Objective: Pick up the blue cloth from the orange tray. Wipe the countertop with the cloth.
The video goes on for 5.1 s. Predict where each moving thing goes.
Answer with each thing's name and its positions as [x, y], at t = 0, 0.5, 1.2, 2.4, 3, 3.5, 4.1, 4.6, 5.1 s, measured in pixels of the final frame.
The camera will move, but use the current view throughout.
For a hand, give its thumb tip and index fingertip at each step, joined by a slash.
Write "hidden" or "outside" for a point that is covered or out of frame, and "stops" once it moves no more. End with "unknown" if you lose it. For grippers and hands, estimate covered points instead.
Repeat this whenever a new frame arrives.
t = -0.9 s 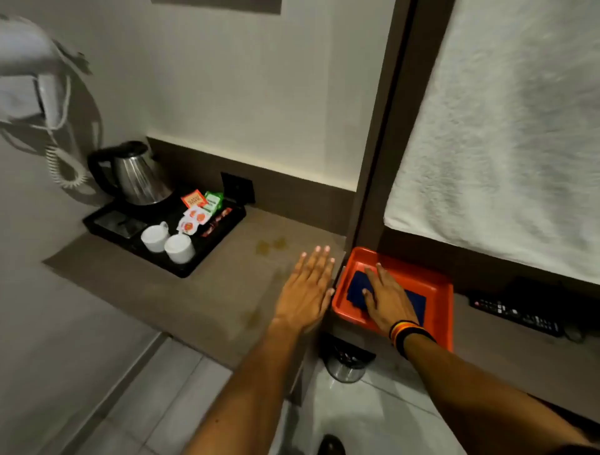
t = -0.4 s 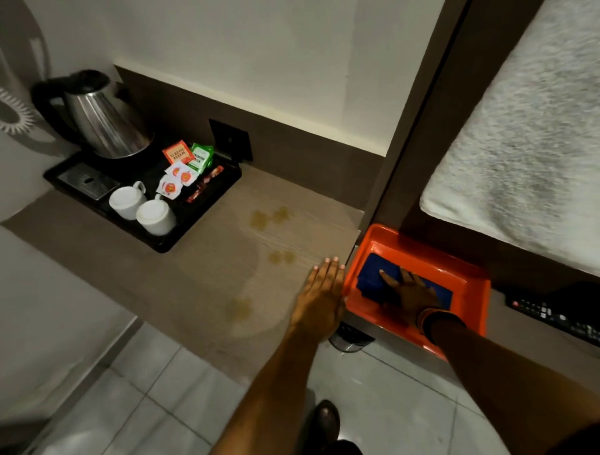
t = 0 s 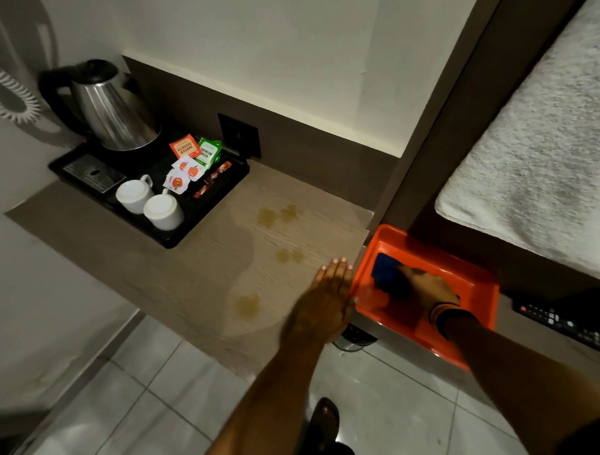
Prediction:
blue cloth: [393, 276] [275, 313] [253, 310] [255, 322] [270, 285] [247, 243] [231, 329] [218, 308] [222, 326]
left hand: [354, 298]/[348, 266] [233, 312]/[219, 276] [187, 295]/[181, 268] [191, 297]/[183, 274] [192, 287]/[186, 266] [190, 285]/[190, 261] [188, 287]/[185, 265] [178, 286]/[177, 258] [184, 286]/[181, 258]
right hand: [407, 288]/[399, 267] [303, 329]/[280, 298] [226, 305]/[247, 271] [241, 314]/[237, 279] [258, 279]/[254, 249] [238, 235]/[232, 212] [219, 322]/[204, 293] [206, 300]/[196, 269] [210, 323]/[200, 292]

